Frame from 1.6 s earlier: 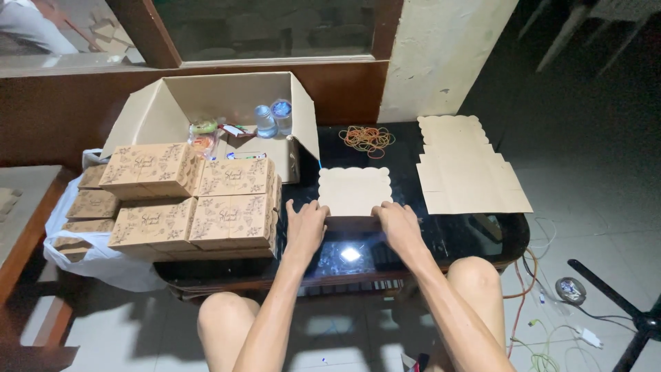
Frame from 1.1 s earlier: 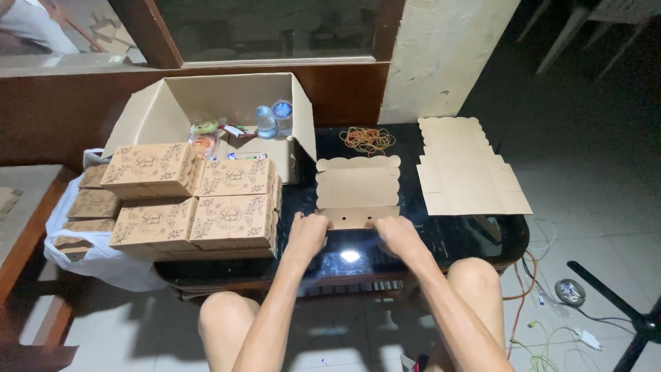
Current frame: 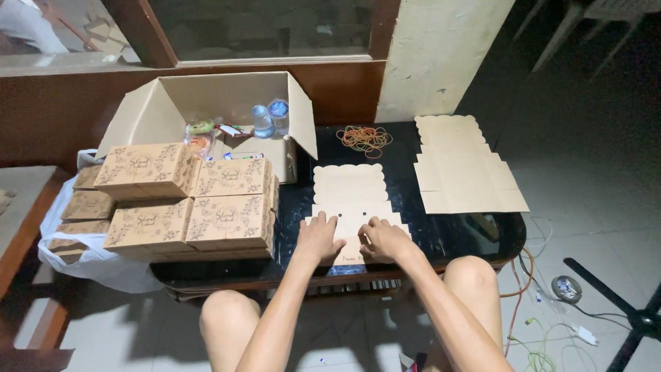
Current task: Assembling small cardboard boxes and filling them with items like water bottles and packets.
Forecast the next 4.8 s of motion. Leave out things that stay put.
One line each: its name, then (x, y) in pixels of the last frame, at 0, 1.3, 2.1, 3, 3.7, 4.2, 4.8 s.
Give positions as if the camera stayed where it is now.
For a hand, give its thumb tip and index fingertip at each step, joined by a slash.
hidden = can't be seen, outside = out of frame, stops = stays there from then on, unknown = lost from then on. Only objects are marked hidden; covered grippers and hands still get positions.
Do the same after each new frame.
left hand: (345, 242)/(336, 219) (344, 201)/(343, 186) (345, 206)/(339, 161) (353, 203)/(341, 176) (343, 217)/(330, 176) (343, 216)/(334, 176) (340, 212)/(342, 160)
right hand: (360, 250)/(363, 236) (361, 201)/(362, 183) (361, 205)/(363, 185) (355, 201)/(365, 179) (363, 211)/(369, 178) (364, 212)/(367, 178) (364, 201)/(363, 164)

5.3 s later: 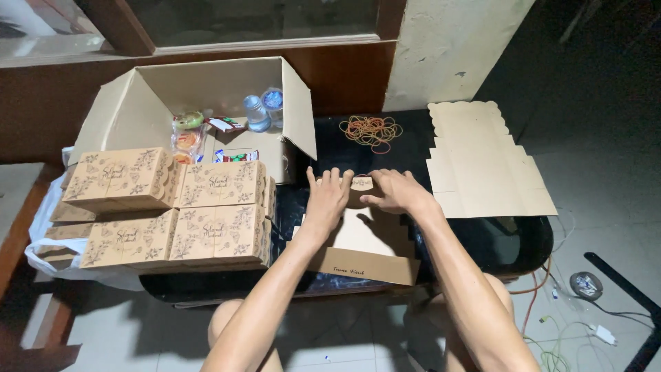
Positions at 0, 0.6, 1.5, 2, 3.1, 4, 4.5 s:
brown cardboard box blank with scalloped edge: (359, 227) (357, 236) stops
left hand: (338, 206)/(348, 177) (362, 223)/(344, 201) (349, 251)/(347, 223) (348, 237)/(348, 230) (320, 235)/(328, 217) (324, 235)/(336, 220) (331, 238)/(341, 219)
right hand: (364, 199)/(369, 179) (379, 196)/(378, 197) (370, 247)/(366, 226) (355, 253)/(359, 230) (349, 243)/(352, 217) (344, 235)/(352, 209) (343, 233)/(352, 208)

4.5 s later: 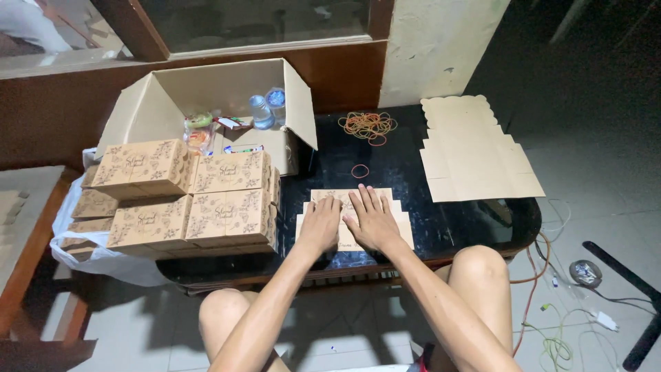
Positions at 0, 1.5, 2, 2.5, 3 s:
left hand: (332, 222)/(341, 205) (339, 210)/(326, 191) (340, 210)/(326, 191) (350, 225)/(333, 202) (349, 233)/(348, 227)
right hand: (343, 217)/(351, 194) (353, 209)/(362, 190) stops

